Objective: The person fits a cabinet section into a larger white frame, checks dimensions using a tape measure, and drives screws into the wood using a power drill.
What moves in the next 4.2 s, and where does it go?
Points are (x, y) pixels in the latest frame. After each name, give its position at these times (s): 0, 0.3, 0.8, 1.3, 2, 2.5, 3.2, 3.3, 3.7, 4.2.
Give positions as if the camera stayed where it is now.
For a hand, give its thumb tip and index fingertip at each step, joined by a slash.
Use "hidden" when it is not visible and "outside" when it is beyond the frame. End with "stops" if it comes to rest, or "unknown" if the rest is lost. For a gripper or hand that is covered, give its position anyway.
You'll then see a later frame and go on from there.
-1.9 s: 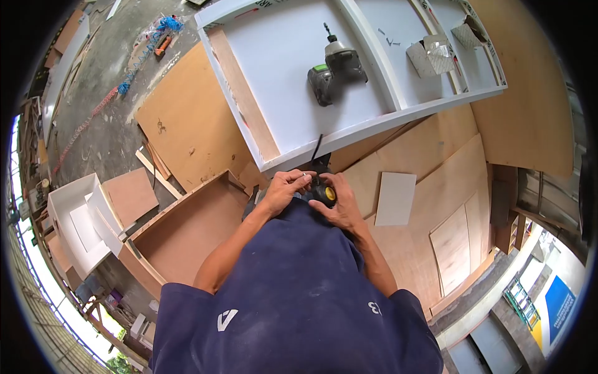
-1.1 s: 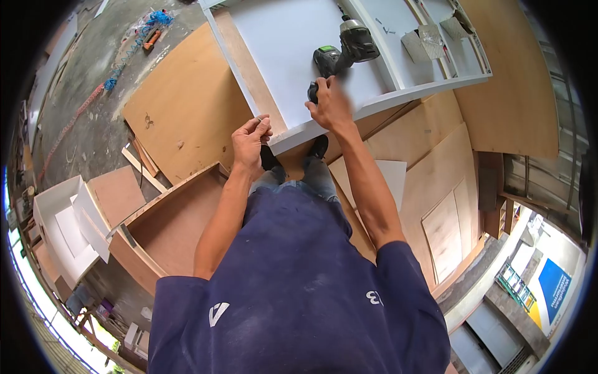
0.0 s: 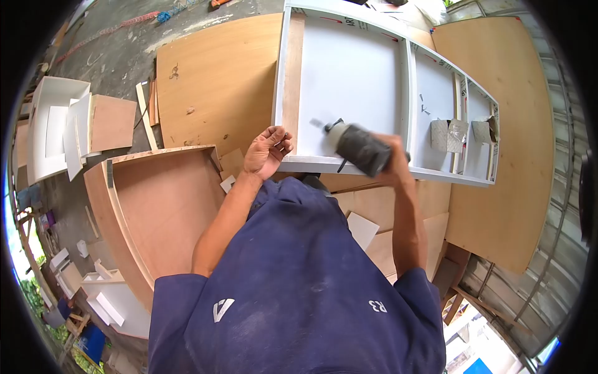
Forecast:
black and green cordless drill: (363, 151) (340, 170) (336, 177) (324, 147) (320, 150) (318, 150) stops
left hand: (279, 131)/(282, 130) (278, 139)/(281, 137) (286, 147)/(289, 148) (287, 144)/(292, 142) (287, 147)/(292, 145) (288, 147)/(290, 147) (288, 148)/(296, 141) stops
right hand: (359, 159)/(359, 139) (340, 185)/(333, 159) (339, 187)/(340, 176) (321, 158)/(327, 150) (319, 160)/(322, 155) (320, 162)/(321, 157) (314, 161)/(316, 153) (314, 160)/(316, 151) (313, 160)/(315, 152) (316, 161)/(316, 157)

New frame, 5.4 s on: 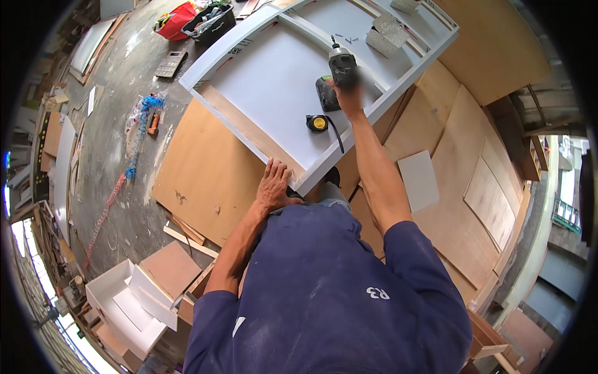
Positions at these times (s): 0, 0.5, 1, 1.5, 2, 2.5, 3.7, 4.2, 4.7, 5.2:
black and yellow tape measure: (318, 123) (313, 123) (312, 187) (337, 202) (340, 211) stops
left hand: (300, 201)/(290, 170) (301, 198)/(290, 173) (303, 182)/(304, 171) (301, 194)/(300, 185) (305, 199)/(302, 173) stops
right hand: (327, 83)/(332, 77) (316, 130)/(318, 113) (307, 195)/(314, 173) (330, 216)/(334, 194) (332, 219)/(338, 202) stops

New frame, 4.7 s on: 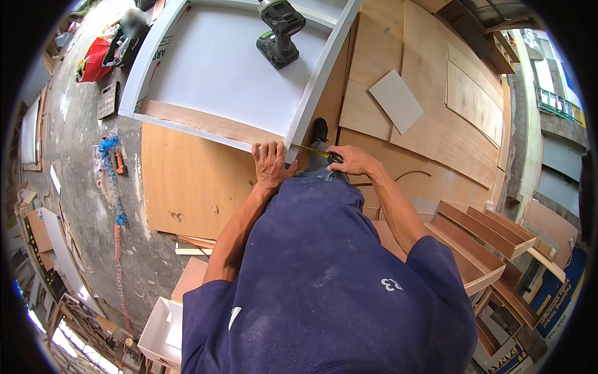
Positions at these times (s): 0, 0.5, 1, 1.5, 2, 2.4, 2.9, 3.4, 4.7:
black and yellow tape measure: (334, 159) (334, 159) (348, 144) (261, 92) (257, 86) (263, 91) stops
black and green cordless drill: (281, 29) (281, 29) (281, 29) (281, 29) (281, 29) (283, 28) (281, 19) (328, 34) (291, 142)
right hand: (331, 169)/(330, 153) (330, 169)/(329, 153) (346, 156)/(343, 136) (261, 101)/(266, 82) (267, 92)/(273, 80) (283, 51)/(293, 32) (263, 27)/(270, 14) (310, 55)/(312, 35) (297, 155)/(299, 142)

